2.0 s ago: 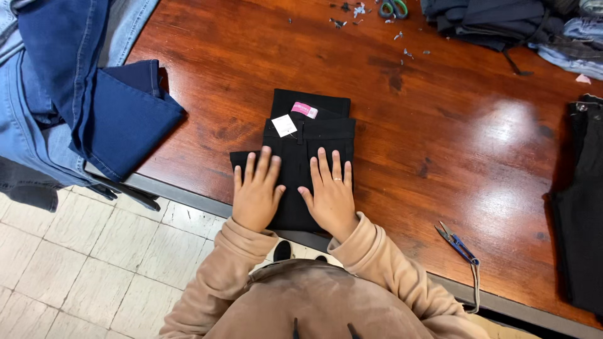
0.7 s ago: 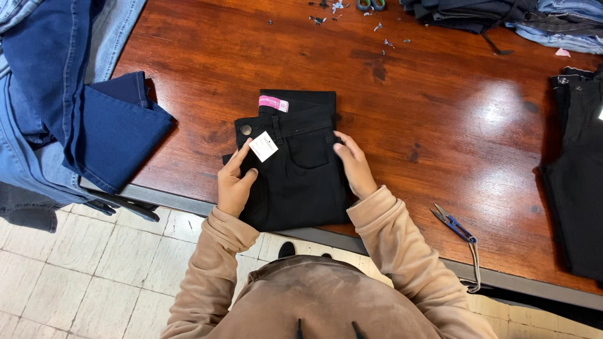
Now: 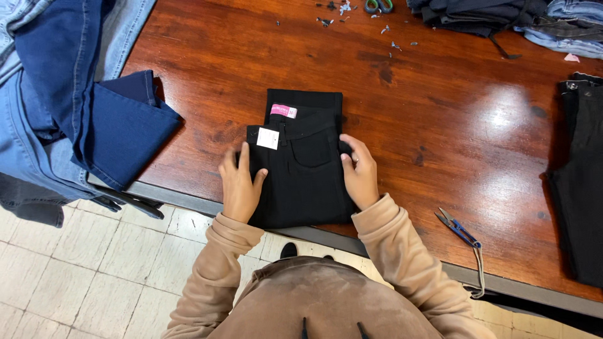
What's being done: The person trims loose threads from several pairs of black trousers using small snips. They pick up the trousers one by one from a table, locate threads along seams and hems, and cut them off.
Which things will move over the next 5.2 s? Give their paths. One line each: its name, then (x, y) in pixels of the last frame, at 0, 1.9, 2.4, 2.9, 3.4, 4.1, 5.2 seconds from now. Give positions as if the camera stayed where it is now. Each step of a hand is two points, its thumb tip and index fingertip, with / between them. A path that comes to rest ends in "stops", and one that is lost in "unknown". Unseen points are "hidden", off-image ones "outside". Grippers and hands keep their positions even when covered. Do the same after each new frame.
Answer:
folded black trousers with pink label: (300, 160) (469, 144) stops
black trousers with red-logo tag: hidden outside outside outside outside outside (318, 200)
left hand: (263, 172)/(246, 145) (556, 174)/(540, 145) outside outside outside outside (204, 166)/(198, 163)

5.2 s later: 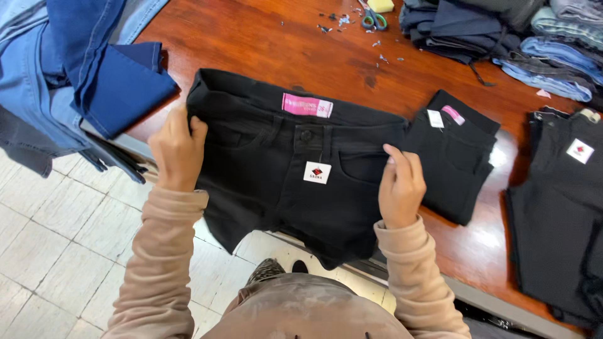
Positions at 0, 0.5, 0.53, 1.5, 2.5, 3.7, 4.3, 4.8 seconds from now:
black trousers with red-logo tag: (294, 174) (286, 177) (286, 176) (287, 191) (281, 180) (276, 167) (284, 154) (278, 160)
blue thread snips with cord: (411, 223) (411, 223) (407, 218) (326, 128) (333, 146) (300, 198) (308, 159) (302, 173)
left hand: (193, 117)/(188, 112) (238, 124)/(240, 101) (242, 129)/(245, 105) (324, 123)/(319, 121) (279, 125)/(287, 117) (247, 140)/(239, 150) (286, 157)/(282, 160) (281, 171)/(283, 172)
right hand: (396, 159)/(387, 148) (398, 191)/(397, 185) (404, 211)/(406, 201) (323, 126)/(324, 123) (318, 141)/(317, 135) (290, 175)/(293, 181) (303, 151)/(299, 155) (299, 169)/(302, 163)

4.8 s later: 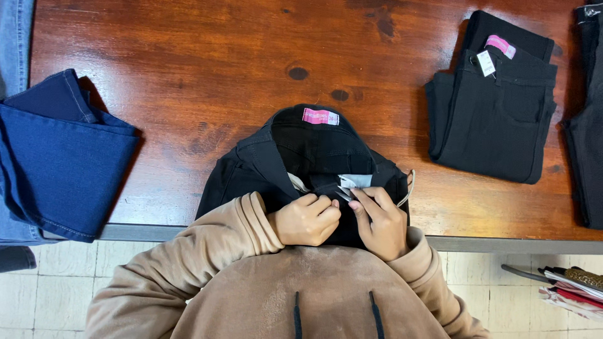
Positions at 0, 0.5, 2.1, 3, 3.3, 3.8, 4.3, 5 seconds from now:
black trousers with red-logo tag: (309, 181) (308, 181) (314, 190) (318, 98) (312, 116) (305, 122) (305, 122) (275, 177)
blue thread snips with cord: (349, 195) (354, 192) (389, 163) outside (410, 17) (300, 161) (316, 143) (267, 332)
left hand: (336, 215)/(336, 212) (336, 211)/(336, 212) (268, 124)/(264, 127) outside (219, 45)/(210, 33) (292, 221)/(291, 189) (210, 242)/(193, 223) (225, 314)/(232, 295)
right hand: (352, 201)/(350, 190) (357, 196)/(353, 188) (383, 164)/(387, 155) outside (409, 29)/(400, 19) (299, 155)/(291, 147) (306, 146)/(300, 138) (246, 338)/outside

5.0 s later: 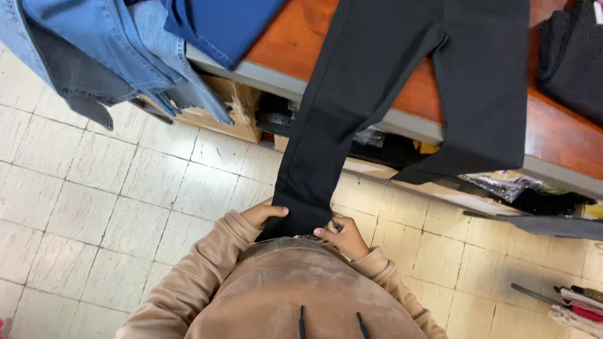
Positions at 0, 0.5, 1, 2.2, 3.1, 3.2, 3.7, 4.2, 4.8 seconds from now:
black trousers with red-logo tag: (396, 66) (344, 117) (347, 114) (345, 116) (338, 110) (336, 112) (338, 113) (343, 108) (343, 109)
blue thread snips with cord: (336, 226) (357, 231) (351, 264) (346, 249) (333, 244) (331, 240) (316, 251) (328, 250) (327, 242)
left hand: (290, 209)/(297, 198) (276, 247)/(290, 198) (276, 240)/(296, 184) (281, 211)/(285, 226) (283, 233)/(285, 235) (283, 228)/(286, 232) (299, 232)/(297, 236) (309, 231)/(308, 233) (304, 227)/(304, 227)
right hand: (315, 227)/(334, 233) (329, 221)/(344, 234) (322, 260)/(332, 236) (327, 239)/(324, 232) (318, 238)/(315, 231) (325, 243)/(319, 222) (305, 252)/(306, 244) (316, 249)/(323, 243) (303, 256)/(311, 237)

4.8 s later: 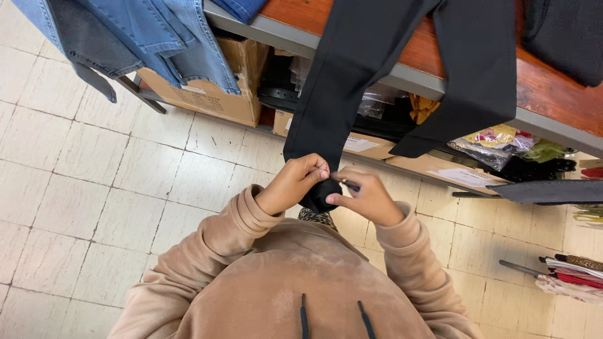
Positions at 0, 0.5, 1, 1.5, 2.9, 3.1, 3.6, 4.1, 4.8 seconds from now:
black trousers with red-logo tag: (363, 52) (361, 53) (359, 55) (365, 58) (364, 47) (365, 46) (366, 46) (366, 46) (373, 36)
blue thread snips with cord: (349, 185) (340, 181) (343, 185) (354, 183) (344, 204) (353, 189) (357, 191) (354, 207) (346, 189)
left hand: (327, 170)/(326, 172) (299, 183)/(287, 166) (297, 179)/(306, 184) (320, 187)/(325, 185) (323, 179)/(323, 182) (328, 183)/(329, 181) (333, 181)/(335, 180) (328, 179)/(331, 181) (331, 179)/(339, 179)
right hand: (326, 198)/(332, 182) (320, 177)/(324, 176) (326, 178)/(324, 180) (341, 179)/(346, 193) (329, 181)/(330, 182) (343, 171)/(337, 181) (334, 177)/(335, 177) (338, 195)/(337, 193) (346, 188)/(340, 177)

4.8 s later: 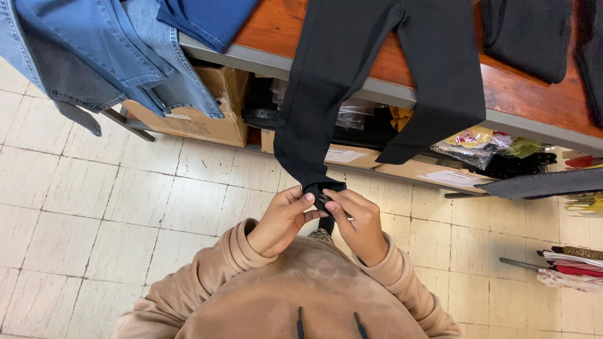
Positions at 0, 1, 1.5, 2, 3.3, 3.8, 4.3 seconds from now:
black trousers with red-logo tag: (339, 57) (344, 47) (363, 30) (358, 35) (344, 52) (364, 39) (356, 25)
blue thread snips with cord: (330, 202) (353, 202) (337, 206) (334, 203) (325, 201) (318, 213) (388, 172)
left hand: (314, 193)/(322, 192) (316, 197)/(321, 198) (312, 201)/(321, 193) (306, 190)/(308, 191) (301, 186)/(304, 190) (290, 202)/(278, 162) (286, 190)/(290, 183)
right hand: (329, 200)/(323, 190) (344, 188)/(336, 198) (327, 195)/(324, 207) (318, 203)/(322, 176) (306, 209)/(315, 188) (308, 203)/(305, 194) (380, 174)/(378, 168)

